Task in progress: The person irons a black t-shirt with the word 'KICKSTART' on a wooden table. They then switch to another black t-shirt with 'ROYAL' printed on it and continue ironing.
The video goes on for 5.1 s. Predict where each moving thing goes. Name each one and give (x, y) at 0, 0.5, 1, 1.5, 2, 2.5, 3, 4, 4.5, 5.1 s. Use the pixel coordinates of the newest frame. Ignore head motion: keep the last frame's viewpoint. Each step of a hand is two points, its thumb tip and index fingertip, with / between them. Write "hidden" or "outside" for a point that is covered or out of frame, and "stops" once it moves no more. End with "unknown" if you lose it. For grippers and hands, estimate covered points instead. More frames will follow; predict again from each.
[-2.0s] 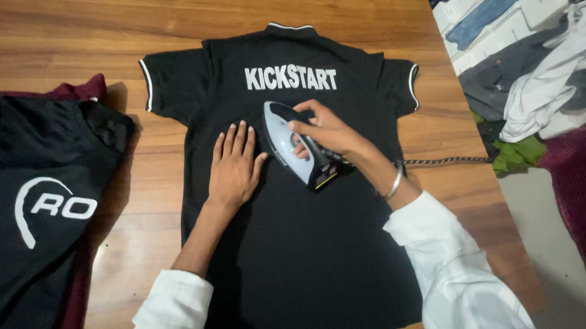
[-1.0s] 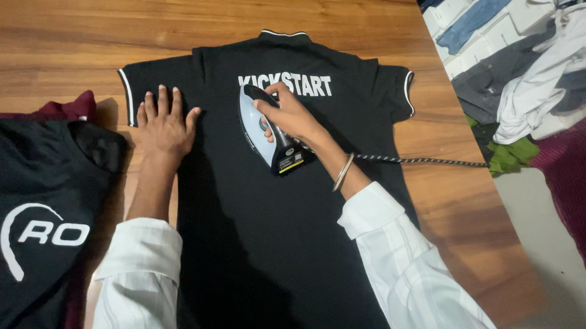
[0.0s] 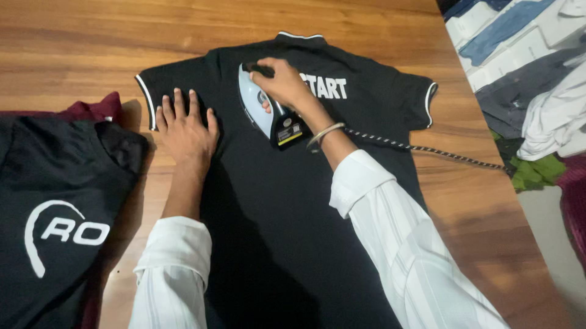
light blue and black clothes iron: (269, 106) (264, 103) (257, 94) (255, 85) (255, 81) (266, 71) (271, 148) (267, 155) (270, 198) (345, 177)
left hand: (210, 111)/(190, 91) (207, 111)/(190, 87) (206, 111)/(188, 87) (209, 112)/(189, 88) (203, 108)/(182, 88) (176, 114)/(155, 79) (176, 125)/(158, 83) (211, 117)/(181, 92) (209, 119)/(181, 92) (271, 187)/(271, 154)
right hand: (251, 76)/(256, 64) (246, 76)/(248, 64) (238, 68)/(240, 55) (238, 61)/(243, 48) (234, 48)/(239, 37) (254, 34)/(259, 29) (256, 132)/(240, 116) (251, 143)/(233, 127) (262, 198)/(232, 179) (339, 172)/(318, 149)

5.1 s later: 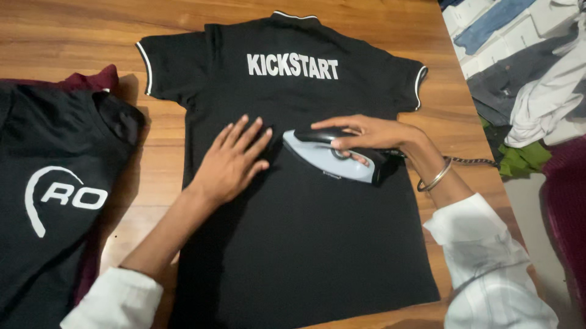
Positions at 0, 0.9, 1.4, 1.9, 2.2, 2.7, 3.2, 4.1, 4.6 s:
light blue and black clothes iron: (337, 156) (358, 210) (288, 194) (335, 228) (362, 215) (355, 205) (369, 138) (320, 110) (308, 112)
left hand: (266, 165)/(267, 133) (309, 301)/(309, 255) (299, 305)/(289, 271) (294, 301)/(295, 271) (344, 306)/(337, 289) (368, 300)/(390, 271) (368, 302)/(386, 274) (369, 313)/(387, 280) (371, 308)/(388, 278)
right hand: (332, 150)/(313, 130) (369, 211)/(341, 187) (288, 193)/(261, 172) (340, 239)/(309, 208) (358, 207)/(340, 178) (354, 211)/(326, 183) (365, 116)/(361, 101) (302, 95)/(295, 72) (294, 90)/(294, 73)

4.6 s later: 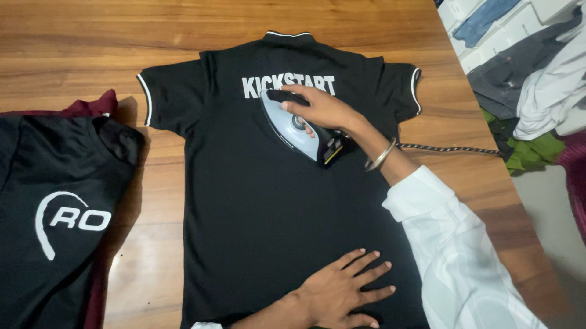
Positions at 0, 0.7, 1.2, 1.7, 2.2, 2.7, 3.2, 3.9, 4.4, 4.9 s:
light blue and black clothes iron: (300, 127) (323, 134) (330, 122) (320, 102) (316, 84) (312, 74) (326, 92) (329, 89) (337, 86) (349, 104)
left hand: (375, 325)/(391, 291) (374, 325)/(391, 290) outside/(392, 290) (351, 179)/(348, 147) (322, 137)/(308, 110) (320, 132)/(307, 107) (319, 131)/(299, 105) (319, 136)/(301, 106) stops
right hand: (284, 108)/(284, 89) (316, 122)/(309, 103) (319, 102)/(315, 86) (308, 86)/(313, 68) (304, 67)/(312, 50) (301, 59)/(308, 43) (313, 72)/(325, 56) (320, 72)/(326, 64) (324, 62)/(334, 56) (337, 79)/(339, 77)

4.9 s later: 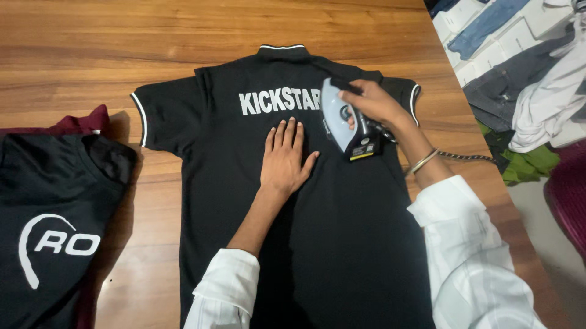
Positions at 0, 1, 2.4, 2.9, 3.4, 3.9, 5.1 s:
light blue and black clothes iron: (351, 119) (347, 105) (351, 100) (339, 100) (307, 120) (278, 106) (244, 107)
left hand: (317, 152)/(298, 123) (316, 153)/(301, 124) (309, 145)/(293, 117) (239, 114)/(222, 89) (240, 115)/(220, 91) (240, 117)/(221, 92) (177, 121)/(155, 97)
right hand: (338, 94)/(340, 91) (335, 80)/(337, 84) (342, 73)/(343, 74) (330, 77)/(333, 74) (301, 95)/(306, 90) (256, 79)/(266, 69) (226, 92)/(226, 74)

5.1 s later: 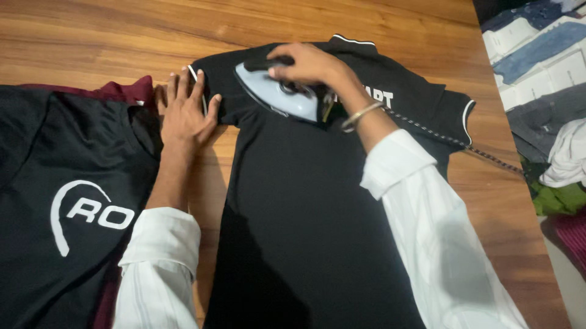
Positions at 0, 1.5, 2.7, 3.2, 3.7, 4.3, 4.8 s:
light blue and black clothes iron: (286, 92) (258, 77) (270, 98) (259, 89) (231, 89) (229, 69) (277, 78)
left hand: (219, 98)/(199, 71) (203, 96)/(186, 73) (205, 99)/(200, 74) (197, 101)/(190, 73) (199, 104)/(185, 68) (200, 100)/(191, 75) (213, 115)/(213, 81)
right hand: (271, 75)/(272, 57) (237, 52)/(243, 45) (268, 94)/(249, 75) (246, 78)/(238, 61) (214, 52)/(216, 51) (207, 24)/(213, 30) (268, 39)/(263, 37)

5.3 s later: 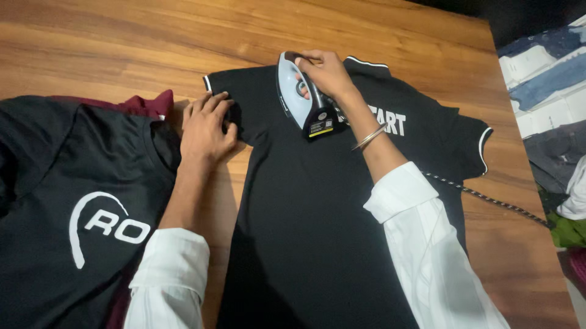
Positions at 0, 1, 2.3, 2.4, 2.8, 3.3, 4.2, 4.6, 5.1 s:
light blue and black clothes iron: (306, 95) (330, 99) (359, 136) (376, 156) (419, 189) (358, 196) (363, 232) (414, 270) (433, 241)
left hand: (231, 126)/(231, 102) (229, 124)/(228, 100) (229, 118)/(222, 97) (229, 118)/(225, 97) (223, 120)/(223, 102) outside/(356, 303) outside/(356, 327) outside/(355, 328) outside
right hand: (298, 62)/(298, 57) (322, 75)/(327, 62) (359, 120)/(348, 102) (380, 144)/(363, 123) (429, 178)/(412, 159) (359, 181)/(344, 158) (369, 233)/(340, 206) (427, 275)/(399, 240) (438, 227)/(428, 200)

